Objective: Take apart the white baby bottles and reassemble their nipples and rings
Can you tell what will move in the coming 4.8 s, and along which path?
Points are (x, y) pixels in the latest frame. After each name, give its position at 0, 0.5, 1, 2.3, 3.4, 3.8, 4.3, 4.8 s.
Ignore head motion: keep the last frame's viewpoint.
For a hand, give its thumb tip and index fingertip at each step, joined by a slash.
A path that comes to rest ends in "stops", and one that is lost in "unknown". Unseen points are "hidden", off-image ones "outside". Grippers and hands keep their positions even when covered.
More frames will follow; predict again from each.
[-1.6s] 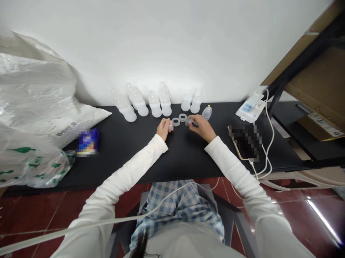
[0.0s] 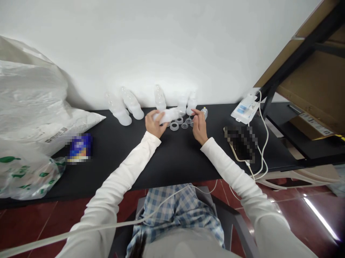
white baby bottle: (167, 115) (180, 128) (172, 128) (164, 115) (182, 130) (173, 134) (166, 134) (174, 105)
clear bottle cap: (181, 111) (193, 125) (190, 126) (212, 110) (205, 111) stops
translucent screw ring: (176, 113) (190, 125) (182, 126) (170, 106) (192, 127) (187, 131) (185, 130) (207, 111)
clear silicone nipple: hidden hidden hidden (174, 101) hidden hidden hidden (208, 113)
left hand: (166, 120)/(162, 113) (181, 132)/(182, 123) (176, 135)/(176, 122) (167, 118)/(164, 110) (185, 136)/(185, 125) (174, 123)/(180, 130) (168, 122)/(173, 137) (178, 111)/(171, 103)
right hand: (196, 116)/(191, 111) (195, 115)/(192, 124) (181, 130)/(182, 122) (204, 109)/(213, 101) (193, 120)/(190, 125) (182, 137)/(182, 125) (182, 134)/(180, 136) (201, 112)/(206, 105)

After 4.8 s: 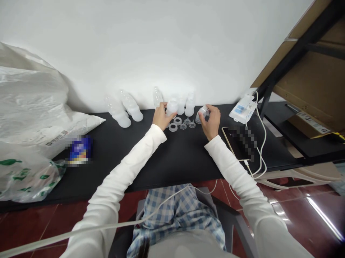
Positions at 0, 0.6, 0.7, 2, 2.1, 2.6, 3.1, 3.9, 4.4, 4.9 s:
white baby bottle: (172, 107) (179, 103) (179, 103) hidden hidden hidden hidden hidden hidden hidden
white baby bottle: (158, 100) (158, 100) (158, 100) (158, 100) (158, 100) (158, 100) (159, 105) (176, 120) (169, 124) (155, 129)
clear bottle cap: (157, 94) (157, 94) (157, 94) (157, 94) (157, 94) (157, 94) (157, 94) (190, 119) (190, 122) (181, 128)
translucent screw ring: (204, 111) (204, 115) (204, 115) (167, 131) stops
translucent screw ring: hidden hidden hidden hidden hidden hidden hidden (186, 120) (184, 123) (177, 128)
clear silicone nipple: (205, 113) (207, 116) (207, 116) (188, 126) (187, 126) (187, 128) (188, 131) stops
left hand: (176, 113)/(169, 104) (183, 106)/(176, 100) (182, 107)/(174, 100) (167, 121)/(168, 131) (167, 125)/(160, 128) (166, 134)/(159, 131) (165, 114)/(154, 106) (177, 124)/(181, 119) (175, 132)/(178, 116) (166, 131)/(169, 123)
right hand: (198, 113)/(203, 106) (200, 111)/(205, 112) (200, 110)/(204, 114) (186, 126)/(191, 128) (184, 129)/(191, 127) (183, 134)/(186, 128) (188, 121)/(187, 123) (193, 109)/(193, 120) (187, 121)/(187, 120) (178, 136)/(175, 128)

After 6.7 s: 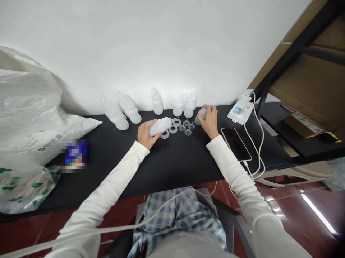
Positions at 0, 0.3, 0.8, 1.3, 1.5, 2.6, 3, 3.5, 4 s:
white baby bottle: (159, 127) (160, 127) (161, 127) (177, 131) (179, 130) (169, 125) (171, 125) (169, 109) (178, 105)
translucent screw ring: (167, 123) (169, 123) (171, 125) (187, 129) (192, 128) (183, 120) (190, 119) (199, 112) (198, 113)
clear silicone nipple: (172, 120) (174, 122) (176, 124) hidden hidden hidden (193, 120) (202, 114) (200, 117)
left hand: (163, 131)/(156, 121) (163, 132)/(156, 122) (163, 131)/(159, 121) (180, 137)/(178, 125) (184, 126)/(181, 126) (172, 113)/(173, 125) (173, 116)/(174, 124) (172, 116)/(165, 110) (180, 112)/(175, 103)
right hand: (199, 112)/(202, 106) (199, 112)/(202, 103) (200, 113)/(208, 100) (188, 118)/(181, 124) (193, 122)/(185, 122) (179, 130)/(178, 114) (189, 119)/(187, 115) (193, 114)/(200, 104) (191, 114)/(197, 108)

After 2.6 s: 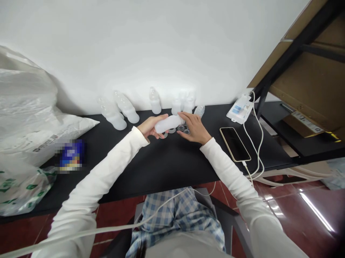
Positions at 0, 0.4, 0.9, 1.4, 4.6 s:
white baby bottle: (168, 124) (169, 124) (167, 108) (177, 104) (175, 107)
translucent screw ring: (182, 119) (189, 118) (198, 111) (198, 112) (135, 158)
clear silicone nipple: hidden (192, 119) (201, 113) (199, 116) (194, 130)
left hand: (170, 113)/(171, 125) (171, 116)/(172, 124) (170, 115)/(164, 109) (179, 111)/(173, 102) unknown
right hand: (178, 130)/(176, 113) (188, 119)/(186, 114) (192, 114)/(199, 104) (190, 113)/(195, 107) unknown

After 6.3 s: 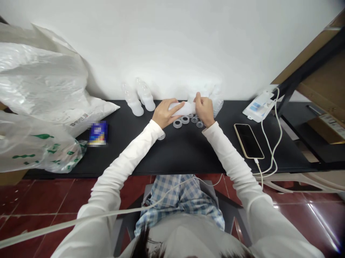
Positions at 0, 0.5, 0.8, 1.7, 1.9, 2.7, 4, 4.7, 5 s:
white baby bottle: (180, 109) (175, 115) (163, 108) (170, 115) (172, 108) (173, 110) (172, 107) (188, 97) (190, 97)
clear bottle cap: (196, 108) (194, 111) (212, 106) (216, 118) stops
translucent screw ring: (161, 136) (161, 136) (161, 136) (161, 136) (167, 130) (168, 123) stops
translucent screw ring: (192, 108) (187, 111) (177, 103) (176, 109) (178, 102) (182, 107) (215, 113) (216, 113) (213, 113)
clear silicone nipple: hidden hidden (183, 102) (181, 104) (183, 97) (186, 104) (218, 115) (219, 114) (215, 114)
left hand: (183, 114)/(183, 103) (183, 103)/(181, 115) (166, 95)/(172, 110) (174, 120)/(166, 111) (177, 114)/(168, 106) (176, 117)/(169, 104) (174, 99)/(176, 110) (189, 102)/(184, 94) (193, 105)/(191, 99)
right hand: (194, 92)/(191, 104) (184, 116)/(187, 108) (197, 110)/(205, 101) (213, 119)/(219, 114) (213, 119)/(215, 115) (202, 107)/(198, 106) (202, 112)/(207, 110) (218, 108)/(215, 109) (210, 108)/(210, 108)

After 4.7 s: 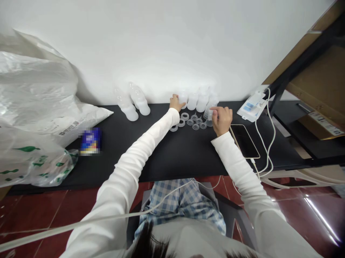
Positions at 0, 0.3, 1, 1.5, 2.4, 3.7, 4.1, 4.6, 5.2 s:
translucent screw ring: (185, 116) (185, 116) (185, 116) (185, 116) (185, 116) (175, 118) (168, 119) (165, 121) (164, 121)
translucent screw ring: (211, 115) (208, 115) (182, 119) (180, 124) (174, 112) (170, 111) (163, 113) (158, 115) (158, 116)
clear silicone nipple: (214, 115) (210, 116) (185, 119) (184, 124) (191, 129) stops
left hand: (184, 104)/(179, 97) (188, 108)/(186, 102) (177, 111)/(183, 118) (180, 112)/(178, 126) (177, 114)/(176, 108) (179, 122)/(179, 111) (172, 124)/(171, 114) (168, 124)/(165, 114) (141, 113)/(118, 102)
right hand: (212, 110)/(210, 110) (205, 110)/(205, 110) (183, 118)/(185, 119) (184, 126)/(182, 128) (190, 131)/(190, 127) (204, 114)/(217, 106) (208, 113)/(215, 109) (212, 112)/(225, 107) (204, 123)/(203, 122)

